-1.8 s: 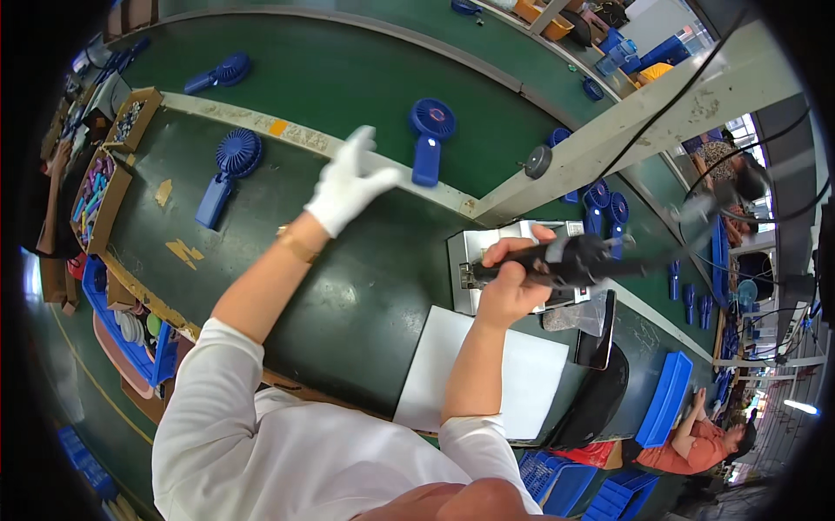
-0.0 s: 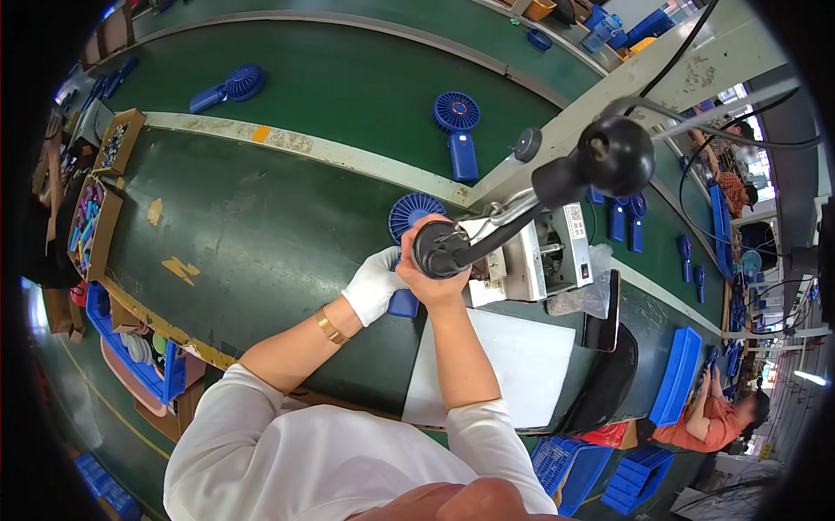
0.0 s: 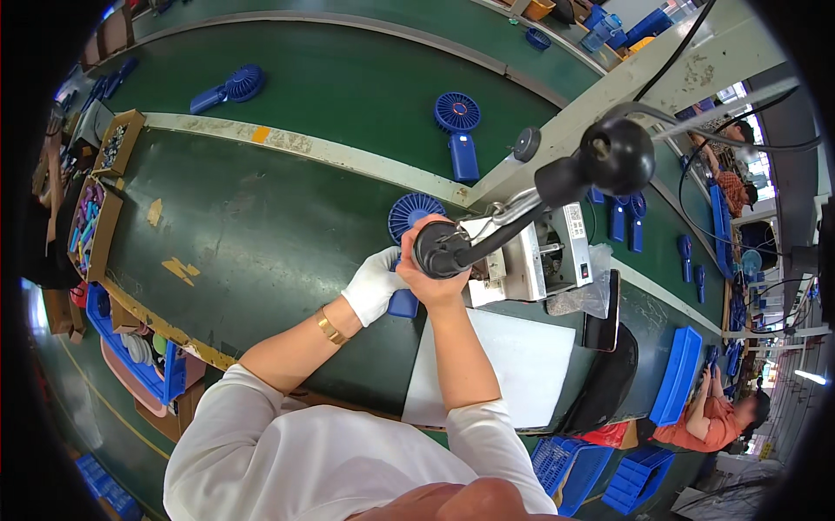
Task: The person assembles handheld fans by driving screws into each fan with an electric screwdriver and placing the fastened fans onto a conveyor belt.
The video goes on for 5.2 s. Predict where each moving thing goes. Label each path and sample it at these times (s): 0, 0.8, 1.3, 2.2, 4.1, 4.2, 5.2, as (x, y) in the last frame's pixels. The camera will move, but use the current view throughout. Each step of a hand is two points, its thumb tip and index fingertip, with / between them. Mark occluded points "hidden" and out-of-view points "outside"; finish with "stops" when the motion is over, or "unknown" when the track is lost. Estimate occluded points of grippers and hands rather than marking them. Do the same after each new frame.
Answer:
black electric screwdriver: (441, 247) (534, 240) (509, 241) (498, 243) (545, 251) (546, 245) (520, 232)
blue handheld fan: (411, 247) (416, 248) (417, 248) (414, 249) (433, 115) stops
blue handheld fan: (231, 87) (231, 87) (231, 87) (231, 87) (231, 87) (313, 102) (408, 249)
left hand: (414, 272)/(414, 256) (433, 295)/(425, 270) (435, 293)/(425, 277) (409, 257)/(422, 261) (395, 155)/(393, 135) (366, 129)/(365, 111) (419, 274)/(419, 265)
right hand: (399, 261)/(420, 220) (475, 241)/(508, 207) (482, 265)/(481, 206) (473, 268)/(471, 207) (510, 261)/(546, 220) (496, 252)/(534, 212) (500, 259)/(493, 199)

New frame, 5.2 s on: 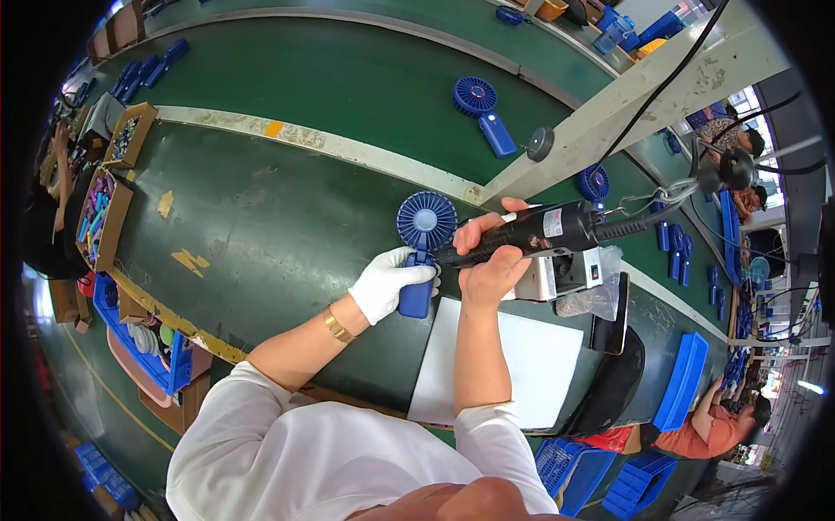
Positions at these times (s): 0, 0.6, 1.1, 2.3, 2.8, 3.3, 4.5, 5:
black electric screwdriver: (532, 232) (427, 242) (563, 259) (506, 242) (532, 234) (525, 223) (506, 190) (506, 190)
blue handheld fan: (423, 245) (415, 244) (429, 248) (424, 245) (416, 131) (583, 181) stops
left hand: (430, 272)/(430, 263) (418, 266)/(423, 255) (435, 281)/(431, 265) (443, 290)/(434, 274) (437, 199)/(410, 149) (447, 269)/(452, 256) (437, 257)/(443, 247) (442, 258)/(453, 244)
right hand: (513, 257)/(506, 199) (387, 265)/(428, 216) (507, 262)/(536, 217) (472, 267)/(472, 206) (503, 245)/(513, 205) (487, 221)/(524, 192) (560, 438)/(641, 383) (561, 439)/(653, 383)

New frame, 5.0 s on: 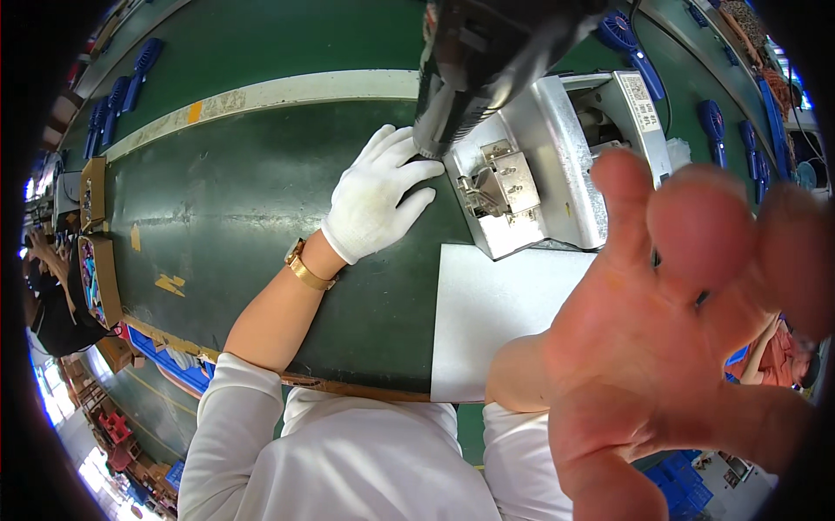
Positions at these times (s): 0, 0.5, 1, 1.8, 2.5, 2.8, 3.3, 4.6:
black electric screwdriver: (485, 63) (485, 63) (485, 63) (543, 106) (445, 122) (526, 109) (563, 116) (584, 172)
blue handheld fan: (142, 72) (142, 72) (142, 72) (142, 72) (198, 42) (250, 84) (382, 201) (357, 200)
left hand: (426, 190)/(436, 166) (422, 191)/(433, 167) (429, 188)/(437, 169) (285, 62)/(282, 47) (195, 68)/(191, 63) (273, 112)/(285, 92) (417, 222)/(417, 204) (413, 218)/(415, 202)

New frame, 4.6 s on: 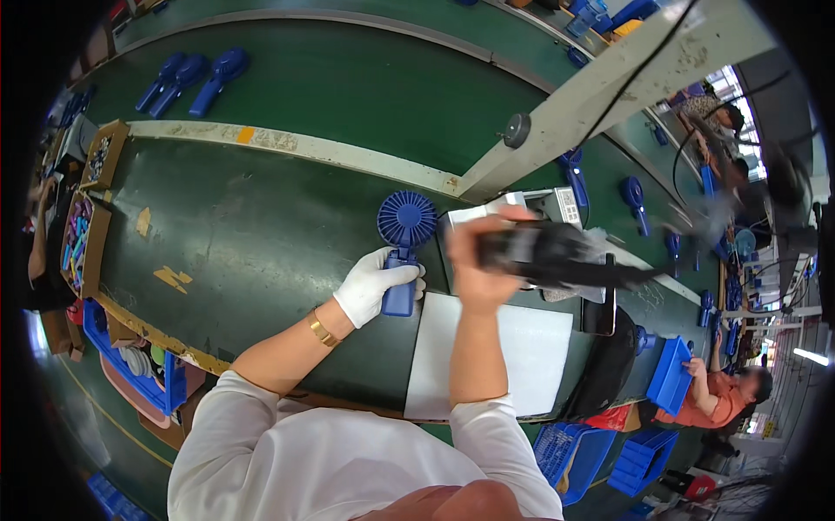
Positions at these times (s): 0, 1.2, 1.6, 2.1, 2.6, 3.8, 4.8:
black electric screwdriver: (532, 250) (480, 237) (563, 266) (542, 241) (521, 227) (548, 249) (488, 236)
blue handheld fan: (404, 245) (403, 239) (419, 143) (450, 107) stops
blue handheld fan: (219, 78) (219, 78) (219, 78) (313, 76) (411, 245) (414, 238) (399, 238)
left hand: (414, 270)/(414, 260) (428, 282)/(418, 269) (430, 202)/(421, 162) (316, 107)/(302, 90) (417, 267)/(416, 258) (419, 278)/(417, 258) (428, 286)/(420, 271)
right hand: (453, 237)/(495, 210) (414, 227)/(452, 204) (502, 235)/(551, 225) (478, 230)/(526, 201) (479, 229)/(496, 192) (474, 234)/(528, 208) (436, 236)/(461, 202)

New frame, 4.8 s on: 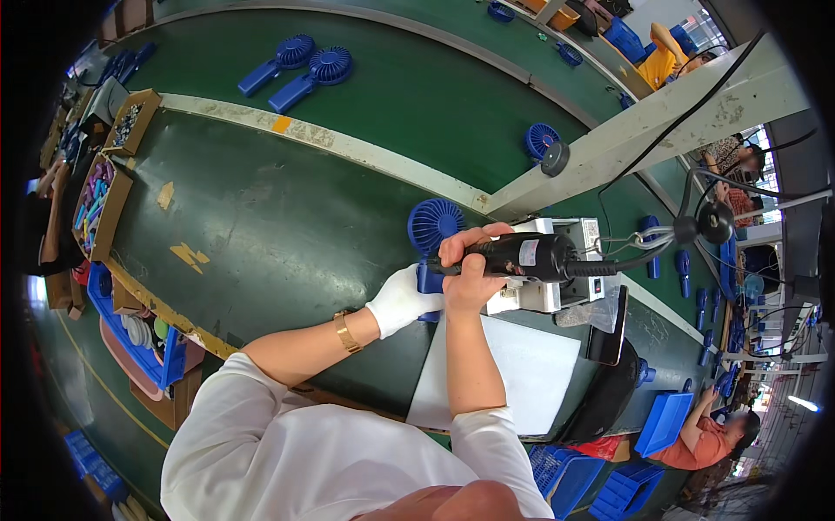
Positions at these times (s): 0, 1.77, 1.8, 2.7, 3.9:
black electric screwdriver: (513, 257) (544, 251) (543, 251) (472, 256) (509, 259)
blue handheld fan: (433, 251) (505, 130) stops
blue handheld fan: (314, 76) (446, 255) (445, 255) (444, 257) (430, 251)
left hand: (447, 298)/(439, 282) (440, 277)/(439, 267) (440, 277)/(439, 267) (431, 274)/(434, 263) (447, 294)/(439, 281)
right hand: (465, 252)/(491, 221) (513, 262)/(524, 209) (511, 263)/(522, 210) (414, 262)/(448, 227) (459, 269)/(482, 222)

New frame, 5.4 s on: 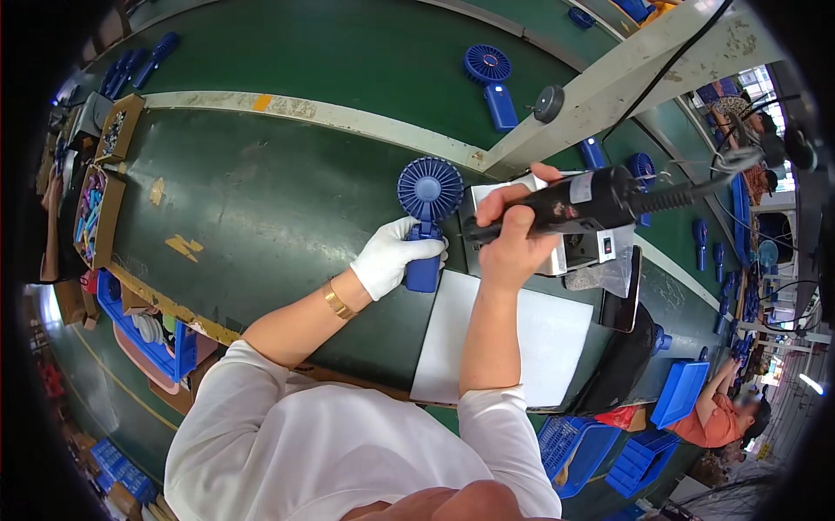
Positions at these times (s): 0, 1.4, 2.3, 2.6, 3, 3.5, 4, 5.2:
black electric screwdriver: (565, 206) (565, 201) (434, 184) (458, 167) (531, 128) (523, 176) stops
blue handheld fan: (427, 216) (430, 213) (413, 267) (443, 281) (518, 75) stops
blue handheld fan: (661, 340) (661, 340) (661, 340) (661, 340) (661, 340) (661, 340) (658, 337) (405, 336)
left hand: (438, 246)/(438, 235) (443, 259)/(438, 230) (399, 226)/(403, 207) (413, 231)/(417, 209) (443, 296)/(445, 286) (451, 323)/(461, 314) (450, 323)/(459, 314) (361, 360)/(389, 343)
right hand: (509, 199)/(538, 167) (504, 196)/(542, 172) (388, 204)/(435, 167) (415, 198)/(466, 157) (521, 184)/(582, 152) (691, 282)/(703, 292) (646, 314)/(661, 329) (466, 377)/(453, 349)

